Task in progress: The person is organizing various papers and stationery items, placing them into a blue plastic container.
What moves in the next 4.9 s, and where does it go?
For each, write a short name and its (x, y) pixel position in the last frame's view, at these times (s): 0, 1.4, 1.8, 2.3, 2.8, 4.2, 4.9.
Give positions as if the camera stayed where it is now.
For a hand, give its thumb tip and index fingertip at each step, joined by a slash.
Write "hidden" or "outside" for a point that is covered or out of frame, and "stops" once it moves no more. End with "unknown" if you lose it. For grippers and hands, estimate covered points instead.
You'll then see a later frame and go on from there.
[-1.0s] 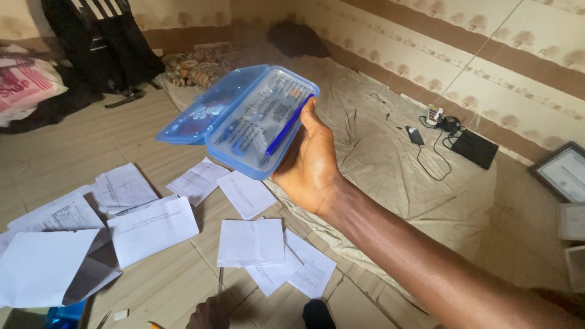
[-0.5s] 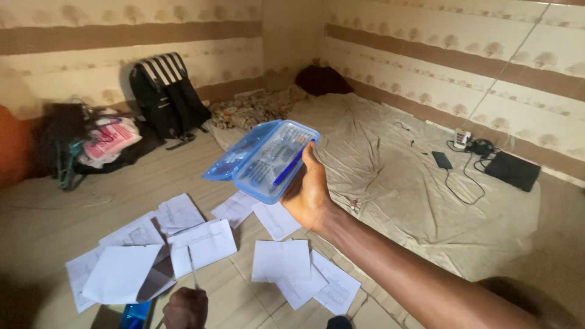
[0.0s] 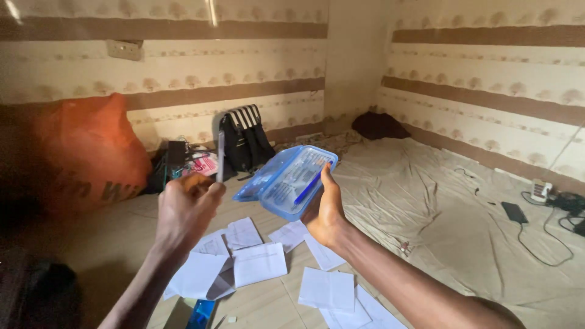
blue plastic case with hinged lid: (292, 180) (256, 197) (258, 198) (254, 198) (244, 191) (258, 198) (240, 192)
clear pen with dark tip: (220, 160) (243, 193) (245, 191) (250, 188) (250, 190) hidden (240, 200)
blue pen: (312, 185) (271, 202) (273, 202) (276, 202) (275, 200) (252, 212) (261, 205)
left hand: (219, 187)/(216, 196) (228, 215)/(220, 214) (231, 208)/(210, 218) (202, 203)/(190, 213) (196, 187)/(189, 184) (240, 212)/(238, 187) (219, 196)/(220, 193)
right hand: (330, 164)/(300, 163) (286, 177)/(257, 181) (290, 178)/(258, 183) (293, 180)/(265, 181) (290, 178)/(262, 181) (269, 193)/(256, 195) (261, 194)/(250, 193)

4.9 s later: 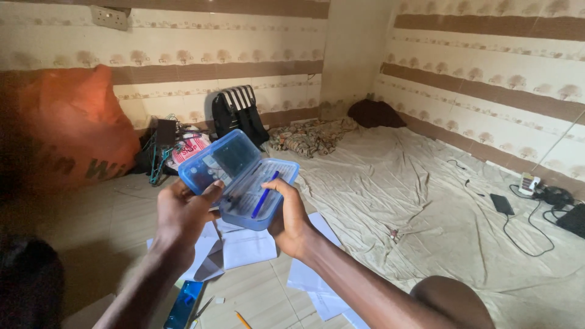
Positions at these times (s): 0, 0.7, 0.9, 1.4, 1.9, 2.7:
blue pen: (265, 195) (257, 185) (257, 186) (244, 181) (246, 186) (252, 189)
left hand: (221, 185)/(221, 181) (246, 196)/(220, 169) (244, 202)/(219, 168) (233, 196)/(213, 165) stops
right hand: (266, 183)/(254, 182) (257, 183)/(251, 182) (257, 182)/(251, 180) (269, 179)/(252, 180) (260, 177)/(247, 178) (254, 182)/(245, 182)

